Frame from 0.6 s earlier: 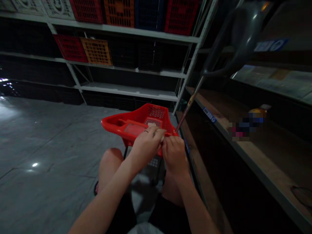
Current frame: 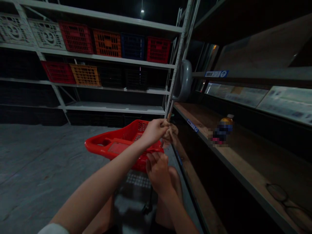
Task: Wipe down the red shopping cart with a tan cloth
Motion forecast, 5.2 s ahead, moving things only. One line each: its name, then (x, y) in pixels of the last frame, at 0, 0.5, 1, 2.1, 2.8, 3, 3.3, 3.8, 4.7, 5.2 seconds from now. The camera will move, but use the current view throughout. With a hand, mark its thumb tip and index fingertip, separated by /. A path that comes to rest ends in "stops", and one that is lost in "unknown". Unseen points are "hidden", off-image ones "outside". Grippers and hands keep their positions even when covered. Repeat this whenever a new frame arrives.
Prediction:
red shopping cart: (130, 142) (128, 142) (133, 142) (130, 148) (136, 151) (132, 149) (127, 146) (136, 143) (133, 139) (135, 141)
tan cloth: (170, 132) (163, 140) (140, 151) (143, 146) (120, 146) (87, 147) (144, 158) (121, 143) (125, 151) (137, 152)
left hand: (168, 128)/(171, 127) (158, 134)/(166, 123) (132, 157)/(138, 150) (149, 160)/(156, 151) (132, 169)/(138, 160) (97, 161)/(98, 150) (150, 174)/(156, 167) (134, 158)/(138, 146) (118, 158)/(123, 150) (129, 159)/(135, 151)
right hand: (148, 160)/(144, 155) (149, 159)/(146, 155) (151, 164)/(149, 160) (160, 163)/(156, 161) (158, 159)/(155, 156) (157, 158)/(153, 154) (156, 155)/(151, 153) (156, 151)/(153, 150) (139, 140)/(137, 140) (149, 150)/(140, 148)

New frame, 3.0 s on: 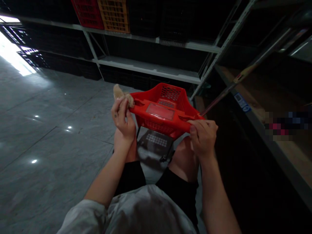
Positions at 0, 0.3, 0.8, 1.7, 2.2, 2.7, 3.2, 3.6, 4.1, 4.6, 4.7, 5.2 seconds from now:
red shopping cart: (163, 110) (159, 107) (168, 106) (165, 101) (168, 103) (165, 105) (167, 103) (167, 107) (167, 106) (167, 111) stops
tan cloth: (123, 97) (175, 123) (154, 102) (157, 111) (169, 115) (171, 113) (172, 118) (199, 113) (176, 114) (145, 110) (148, 111) (139, 99)
left hand: (132, 113)/(133, 102) (179, 138)/(187, 134) (166, 119)/(173, 109) (150, 115)/(155, 109) (160, 119)/(167, 114) (163, 124)/(168, 117) (162, 120)/(170, 117) (207, 122)/(207, 121) (177, 126)/(182, 121) (148, 117)/(147, 110) (153, 121)/(152, 111) (143, 111)/(144, 102)
right hand: (191, 126)/(186, 122) (191, 123)/(184, 119) (191, 119)/(185, 118) (173, 103)/(169, 103) (183, 116)/(173, 112) (192, 118)/(182, 119) (195, 116)/(185, 111) (209, 108)/(201, 104) (202, 110)/(193, 106) (173, 119)/(173, 116) (173, 120)/(172, 116) (174, 121)/(171, 117)

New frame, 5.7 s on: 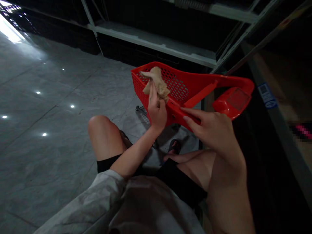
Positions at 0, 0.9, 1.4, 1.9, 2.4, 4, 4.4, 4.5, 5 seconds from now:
red shopping cart: (180, 99) (172, 101) (172, 101) (175, 100) (177, 107) (177, 99) (177, 104) stops
tan cloth: (157, 83) (151, 123) (150, 118) (147, 109) (163, 117) (156, 107) (127, 92) (147, 101) (124, 85)
left hand: (159, 100)/(157, 86) (159, 132)/(159, 123) (157, 130)/(156, 119) (159, 122)/(161, 109) (167, 129)/(174, 120) (163, 115)/(159, 113) (135, 99)/(130, 93) (147, 108)/(144, 103) (129, 88)/(126, 85)
right hand: (187, 116)/(183, 109) (192, 117)/(181, 107) (188, 117)/(179, 106) (192, 124)/(185, 114) (200, 121)/(196, 120) (166, 112)/(169, 116) (166, 112)/(166, 110) (168, 113)/(167, 111) (167, 114)/(167, 108)

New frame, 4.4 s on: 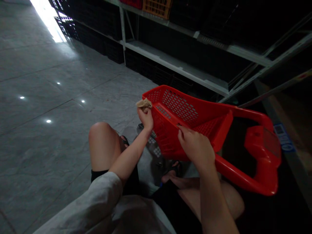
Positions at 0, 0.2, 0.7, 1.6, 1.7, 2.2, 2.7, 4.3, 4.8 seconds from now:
tan cloth: (144, 104) (162, 116) (142, 97) (149, 103) (164, 126) (152, 105) (154, 111) (149, 116) (160, 133)
left hand: (150, 111)/(147, 105) (159, 122)/(158, 118) (146, 100)/(144, 97) (153, 108)/(150, 107) (162, 129)/(161, 125) (153, 114)/(153, 109) (153, 118)/(153, 114) (153, 121)/(150, 117) (160, 138)/(160, 134)

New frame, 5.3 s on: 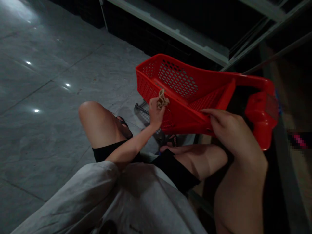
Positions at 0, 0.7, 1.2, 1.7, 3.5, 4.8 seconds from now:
red shopping cart: (193, 104) (194, 106) (195, 103) (200, 97) (205, 105) (182, 98)
tan cloth: (163, 99) (166, 124) (164, 116) (214, 126) hidden (203, 115)
left hand: (161, 107)/(161, 101) (165, 127)/(168, 123) (162, 119)/(164, 116) (211, 121)/(229, 121) unknown
right hand: (211, 118)/(200, 111) (209, 118)/(199, 111) (212, 118)/(200, 110) (235, 127)/(225, 129) (232, 131)/(222, 133) (221, 120)/(218, 112)

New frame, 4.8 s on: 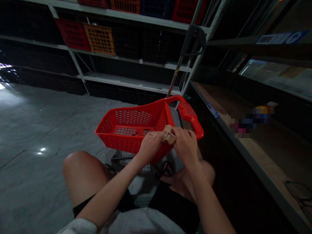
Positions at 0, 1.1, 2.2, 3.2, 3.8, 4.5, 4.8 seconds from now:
red shopping cart: (146, 129) (148, 129) (145, 127) (145, 125) (146, 121) (155, 121) (157, 120)
tan cloth: (168, 135) (119, 138) (146, 136) (146, 133) (123, 136) (144, 155) (161, 162)
left hand: (159, 141)/(164, 134) (114, 140)/(117, 138) (143, 137)/(142, 135) (141, 137)/(142, 136) (116, 139)/(119, 137) (140, 160)/(141, 156) (155, 160)/(155, 157)
right hand: (177, 135)/(173, 130) (176, 130)/(172, 131) (177, 126)/(174, 128) (147, 134)/(146, 135) (147, 127)/(145, 129) (160, 136)/(157, 139) (157, 143)/(151, 145)

